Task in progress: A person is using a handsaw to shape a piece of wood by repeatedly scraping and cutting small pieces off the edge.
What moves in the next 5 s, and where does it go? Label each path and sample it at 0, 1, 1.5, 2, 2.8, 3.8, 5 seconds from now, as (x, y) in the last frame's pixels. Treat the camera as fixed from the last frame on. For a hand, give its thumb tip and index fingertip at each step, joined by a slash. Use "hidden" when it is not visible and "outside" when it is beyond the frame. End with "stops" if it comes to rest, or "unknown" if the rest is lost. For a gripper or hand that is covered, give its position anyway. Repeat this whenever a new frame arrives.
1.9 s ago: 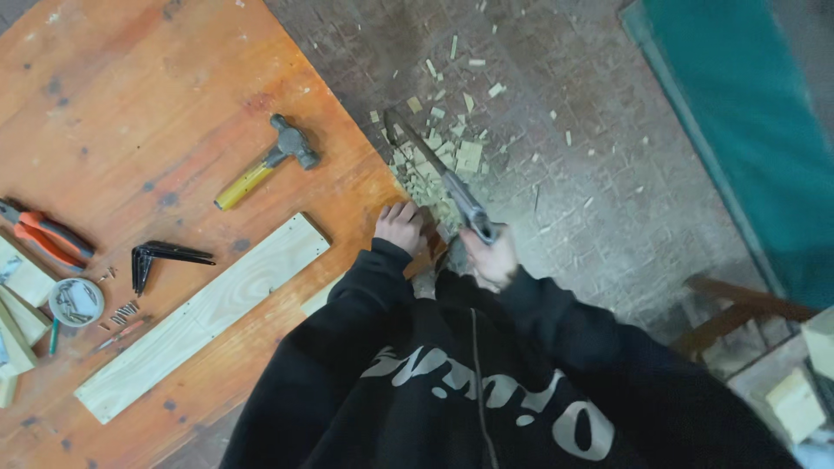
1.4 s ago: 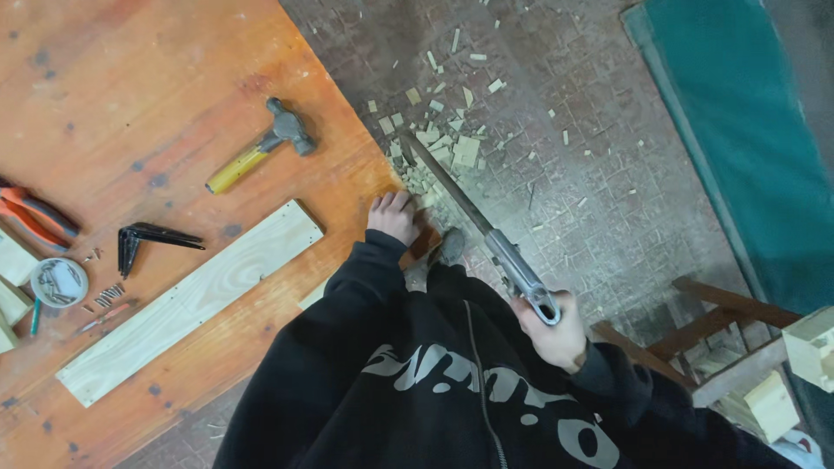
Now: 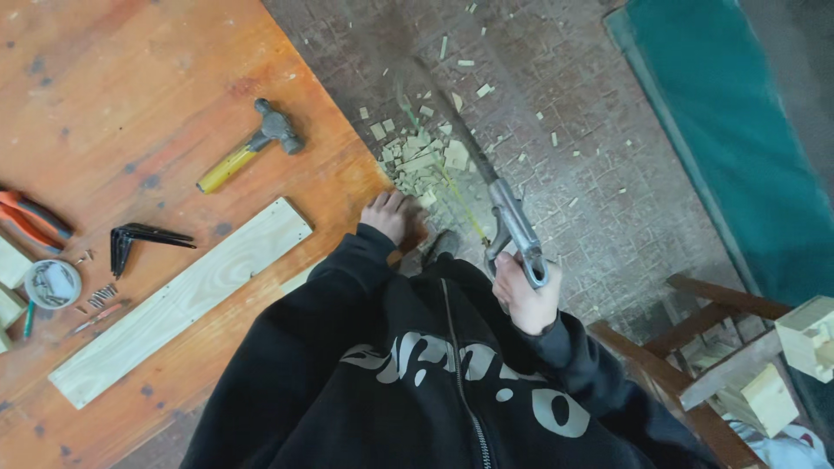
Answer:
metal hacksaw: (496, 188) (504, 221) (489, 211) (460, 203) (447, 201) (459, 203) (414, 173)
thin pale wood strip: (298, 279) (339, 270) (330, 279) (309, 295) (307, 297) (297, 295) (303, 290)
left hand: (425, 210)/(409, 200) (426, 231)/(407, 217) (426, 222)/(408, 216) (417, 220)/(405, 204) (418, 219)/(404, 210) (410, 213)/(398, 206) (415, 220)/(403, 211)
right hand: (500, 252)/(508, 285) (522, 269)/(535, 295) (510, 271)/(522, 294) (482, 266)/(489, 282) (472, 260)/(477, 277) (478, 265)/(481, 280) (424, 215)/(437, 238)

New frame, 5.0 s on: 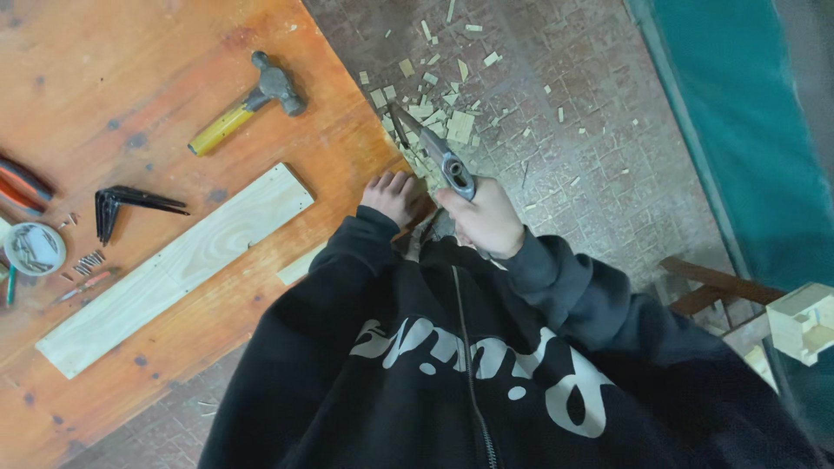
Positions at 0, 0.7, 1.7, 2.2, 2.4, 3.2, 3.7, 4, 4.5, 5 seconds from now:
metal hacksaw: (431, 143) (437, 145) (412, 130) (422, 129) (440, 133) (440, 119) (437, 130) (450, 126) (434, 127) (428, 127)
thin pale wood strip: (305, 264) (306, 259) (306, 251) (307, 256) (306, 258) (303, 253) (311, 245) (310, 256) (311, 251) (313, 249)
right hand: (440, 191)/(453, 216) (450, 212)/(466, 237) (412, 167)/(426, 186) (423, 169)/(428, 185) (454, 184)/(467, 212) (454, 169)/(471, 205) (433, 161)/(445, 182) (463, 173)/(475, 207) (432, 161)/(443, 182) (425, 148)/(432, 164)

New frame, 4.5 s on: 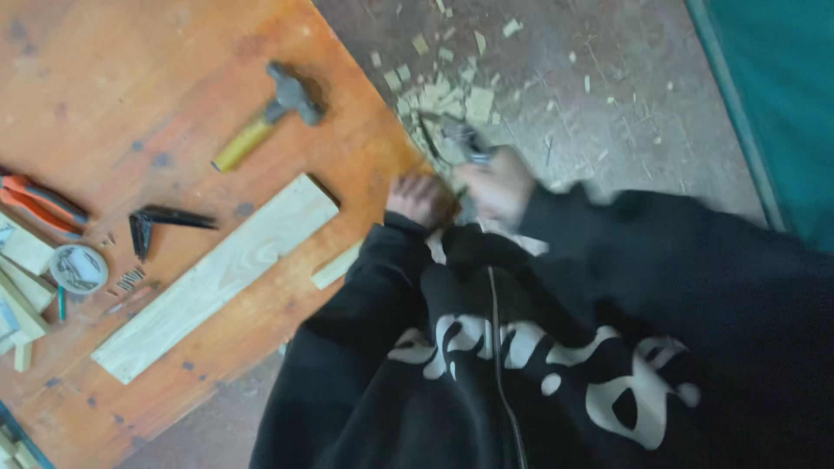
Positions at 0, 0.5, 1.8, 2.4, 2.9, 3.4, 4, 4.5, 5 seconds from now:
metal hacksaw: (456, 133) (448, 129) (448, 130) (459, 149) (532, 209) (484, 162) (504, 204) (451, 147) (449, 138)
left hand: (448, 192)/(438, 188) (456, 194)/(443, 186) (449, 189)/(437, 184) (445, 189)/(434, 184) (430, 194)/(426, 182) (433, 183)/(423, 176) (422, 191)/(421, 185) (422, 189)/(423, 184) (426, 191)/(422, 178)
right hand: (456, 169)/(469, 190) (446, 152)/(454, 167) (452, 168)/(461, 187) (473, 200)/(486, 218) (560, 278)/(573, 298) (514, 218)/(532, 244) (520, 276)/(540, 275) (468, 201)/(493, 192) (456, 196)/(475, 198)

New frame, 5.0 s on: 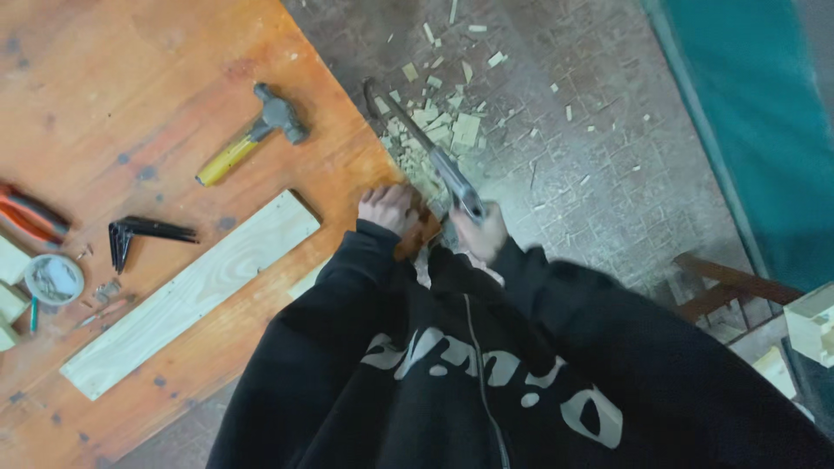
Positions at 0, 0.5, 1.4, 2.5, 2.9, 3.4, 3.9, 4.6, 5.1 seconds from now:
metal hacksaw: (437, 158) (497, 231) (421, 145) (435, 153) (467, 175) (510, 210) (432, 145) (434, 147) (452, 163)
thin pale wood strip: (309, 280) (310, 275) (312, 268) (324, 276) (324, 276) (323, 276) (324, 268) (326, 274) (328, 275)
left hand: (412, 207)/(409, 194) (412, 195)/(406, 187) (414, 203)/(409, 188) (434, 197)/(421, 192) (432, 201)/(423, 195) (435, 208)/(426, 201) (434, 202)/(428, 194) (441, 210)/(431, 202) (434, 220)/(428, 215)
right hand: (441, 213)/(459, 216) (525, 300)/(538, 308) (428, 195)/(444, 201) (445, 203)/(458, 211) (473, 237)/(491, 248) (538, 287)/(549, 301) (432, 165)/(446, 178) (431, 171)/(441, 190) (455, 206)/(463, 221)

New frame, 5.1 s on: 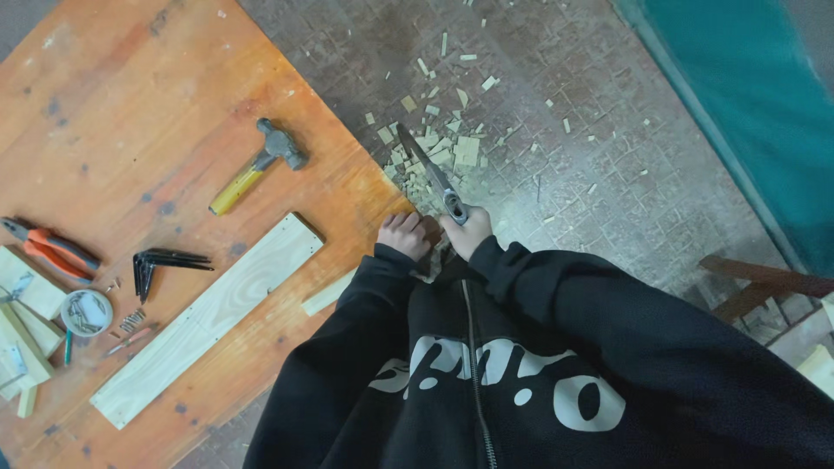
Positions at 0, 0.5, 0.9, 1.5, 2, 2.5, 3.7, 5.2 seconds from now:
metal hacksaw: (437, 177) (433, 177) (438, 174) (448, 190) (462, 186) (451, 180) (451, 176) (497, 211)
thin pale wood strip: (330, 294) (332, 289) (331, 292) (334, 296) (327, 298) (325, 295) (331, 269) (333, 298)
left hand: (428, 234)/(422, 230) (432, 230)/(426, 225) (424, 216)/(412, 209) (416, 209)/(405, 203) (423, 206)/(409, 198) (429, 202)/(409, 198) (440, 213)/(421, 207) (433, 207)/(418, 204)
right hand: (444, 218)/(453, 231) (446, 225)/(457, 237) (454, 225)/(461, 237) (469, 247)/(485, 261) (499, 221)/(495, 248) (483, 209)/(481, 247) (471, 209)/(468, 240) (514, 267)/(526, 292)

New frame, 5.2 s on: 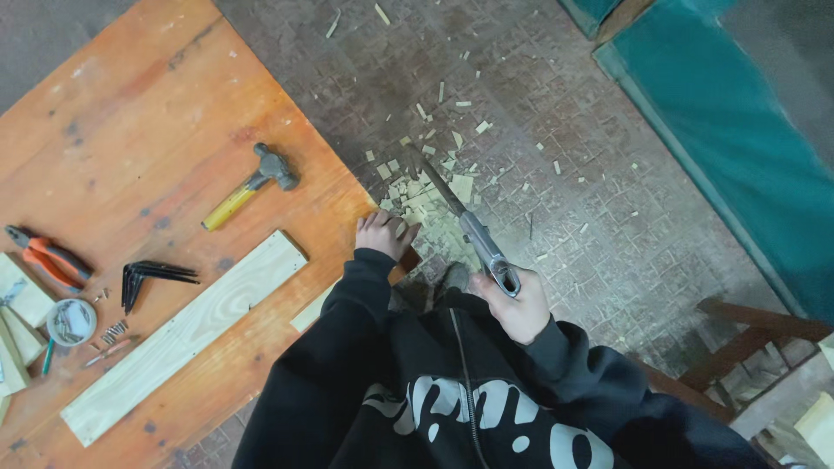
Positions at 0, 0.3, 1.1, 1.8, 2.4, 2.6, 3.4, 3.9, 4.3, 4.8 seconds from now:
metal hacksaw: (467, 220) (456, 229) (470, 237) (458, 233) (445, 220) (445, 217) (423, 196) (458, 230) (417, 189) (444, 232)
thin pale wood strip: (313, 310) (315, 308) (311, 315) (309, 315) (309, 317) (307, 319) (310, 293) (313, 299) (312, 299) (306, 316)
right hand: (483, 275)/(494, 299) (475, 279)/(491, 302) (480, 292)/(495, 328) (482, 301)/(485, 317) (469, 280)/(471, 292) (471, 264)/(478, 292) (438, 230)/(449, 263) (488, 267)/(497, 311) (433, 218)/(444, 252) (471, 272)/(481, 319)

